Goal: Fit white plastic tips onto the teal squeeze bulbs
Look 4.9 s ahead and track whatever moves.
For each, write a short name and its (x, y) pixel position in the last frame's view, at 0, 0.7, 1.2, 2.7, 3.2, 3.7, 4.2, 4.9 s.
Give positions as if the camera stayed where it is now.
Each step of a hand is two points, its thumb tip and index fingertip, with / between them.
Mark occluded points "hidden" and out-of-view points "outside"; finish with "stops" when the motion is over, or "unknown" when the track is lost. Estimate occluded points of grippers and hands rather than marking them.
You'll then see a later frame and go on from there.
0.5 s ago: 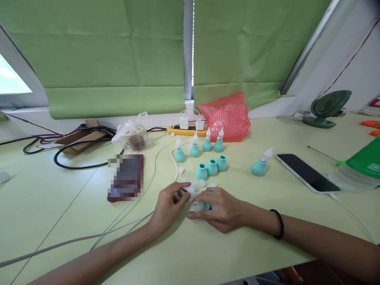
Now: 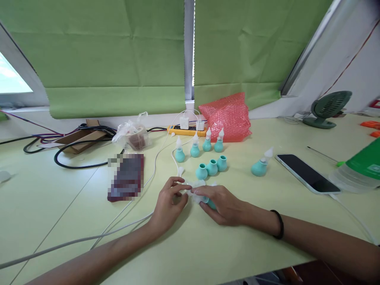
teal squeeze bulb: (210, 206) (213, 216) (212, 216) (207, 214) (206, 214) (208, 214) (209, 216) (214, 203)
clear plastic connector: (201, 198) (199, 196) (198, 195) (196, 193) (196, 193) (198, 196) (198, 197) (205, 185)
left hand: (186, 194)/(194, 189) (196, 203)/(195, 201) (193, 202)/(197, 201) (192, 200)/(196, 201) (191, 199)/(195, 201) (190, 200)/(192, 204) (196, 204)/(195, 198) (190, 200)/(197, 197)
right hand: (203, 204)/(194, 194) (198, 211)/(203, 194) (198, 215)/(203, 194) (194, 217)/(201, 197) (195, 217)/(201, 198) (199, 207)/(203, 195) (197, 208)/(201, 194) (203, 192)/(209, 181)

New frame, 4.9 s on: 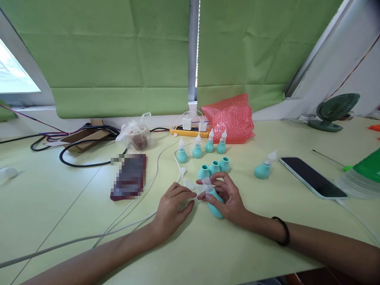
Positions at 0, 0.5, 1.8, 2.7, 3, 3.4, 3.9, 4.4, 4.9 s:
teal squeeze bulb: (216, 205) (214, 208) (206, 223) (221, 195) (241, 150) (234, 157) (233, 161) stops
clear plastic connector: (207, 186) (202, 194) hidden (183, 187) (199, 193) hidden hidden hidden hidden
left hand: (192, 201)/(199, 198) (189, 200)/(196, 196) (199, 211)/(184, 226) (183, 187)/(187, 191) (195, 199)/(201, 197) (190, 204)/(202, 195) (195, 208)/(206, 192) (197, 212)/(203, 196) (194, 204)/(200, 190)
right hand: (205, 194)/(212, 183) (205, 206)/(207, 196) (198, 232)/(198, 223) (214, 199)/(210, 189) (242, 147)/(238, 143) (234, 150)/(232, 147) (232, 152)/(231, 150) (229, 156)/(233, 149) (246, 140)/(250, 133)

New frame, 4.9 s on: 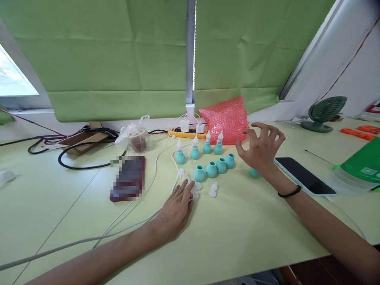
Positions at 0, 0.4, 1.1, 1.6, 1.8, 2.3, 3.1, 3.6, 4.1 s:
teal squeeze bulb: (255, 172) (257, 170) (248, 172) (243, 173) (243, 173) (237, 170) (183, 208) (179, 203) (187, 222)
clear plastic connector: hidden hidden (253, 165) hidden hidden hidden (190, 199) (191, 195) (192, 199)
left hand: (193, 203)/(198, 189) (191, 201)/(195, 200) (186, 205)/(197, 198) (180, 203)/(193, 190) (176, 207)/(192, 191) (184, 193)/(184, 182) (184, 211)/(188, 207) (188, 199)/(188, 193) (192, 198)/(194, 199)
right hand: (241, 141)/(245, 134) (245, 149)/(251, 152) (241, 141)/(254, 152) (229, 148)/(238, 157) (230, 147)/(235, 154) (231, 151)/(237, 161) (192, 179)/(209, 188) (198, 175)/(204, 179) (213, 184)/(204, 181)

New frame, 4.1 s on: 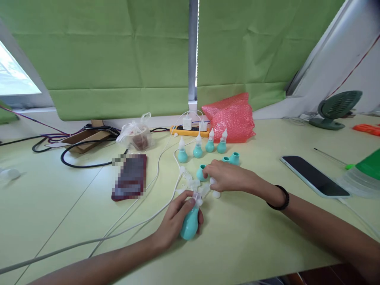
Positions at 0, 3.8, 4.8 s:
teal squeeze bulb: (190, 224) (184, 216) (188, 219)
clear plastic connector: (196, 199) (186, 192) (197, 197)
left hand: (195, 199)/(198, 200) (184, 189)/(188, 194) (200, 214)/(193, 218)
right hand: (217, 184)/(208, 180) (199, 188)/(195, 190) (186, 201)/(204, 205)

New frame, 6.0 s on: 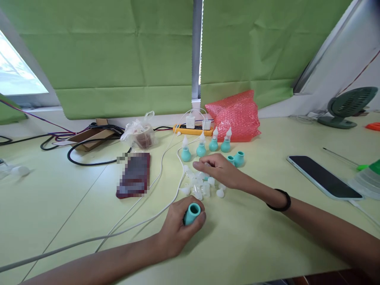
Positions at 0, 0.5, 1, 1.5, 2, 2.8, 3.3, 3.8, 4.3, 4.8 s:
teal squeeze bulb: (192, 214) (192, 203) (194, 204) (200, 175) (259, 148) (248, 157) stops
left hand: (204, 212)/(203, 217) (202, 205)/(204, 192) (206, 211)/(191, 198) (205, 210)/(190, 178) (198, 210)/(202, 197) stops
right hand: (194, 165)/(213, 172) (196, 176)/(194, 170) (194, 182)/(192, 175) (201, 168)/(202, 167) (257, 143)/(258, 142) (249, 154)/(248, 147) (207, 176)/(202, 169) (211, 175)/(202, 163) (239, 154)/(228, 150) (244, 157)/(238, 156)

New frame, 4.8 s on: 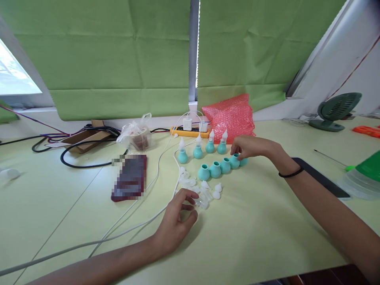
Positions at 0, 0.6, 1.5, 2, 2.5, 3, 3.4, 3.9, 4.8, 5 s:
teal squeeze bulb: (222, 148) (222, 148) (222, 148) (222, 148) (222, 148) (222, 148) (222, 148) (218, 154) (188, 216) (188, 218)
white pointed tip: (225, 135) (225, 135) (225, 135) (225, 135) (225, 135) (225, 135) (225, 135) (224, 126) (202, 199) (208, 188)
left hand: (193, 213)/(199, 201) (192, 212)/(199, 201) (192, 213)/(199, 202) (193, 212)/(199, 201) (193, 212)/(199, 201) (193, 212)/(199, 201) (193, 212)/(200, 203) (194, 209)/(197, 199) (203, 213)/(201, 224) (203, 216)/(200, 222)
right hand: (240, 159)/(234, 158) (239, 159)/(233, 158) (239, 163)/(230, 156) (247, 156)/(237, 152) (247, 156)/(239, 152) (234, 146)/(229, 137) (225, 146)/(220, 135) (220, 141)/(215, 136) (201, 189)/(209, 206) (206, 176)/(215, 194)

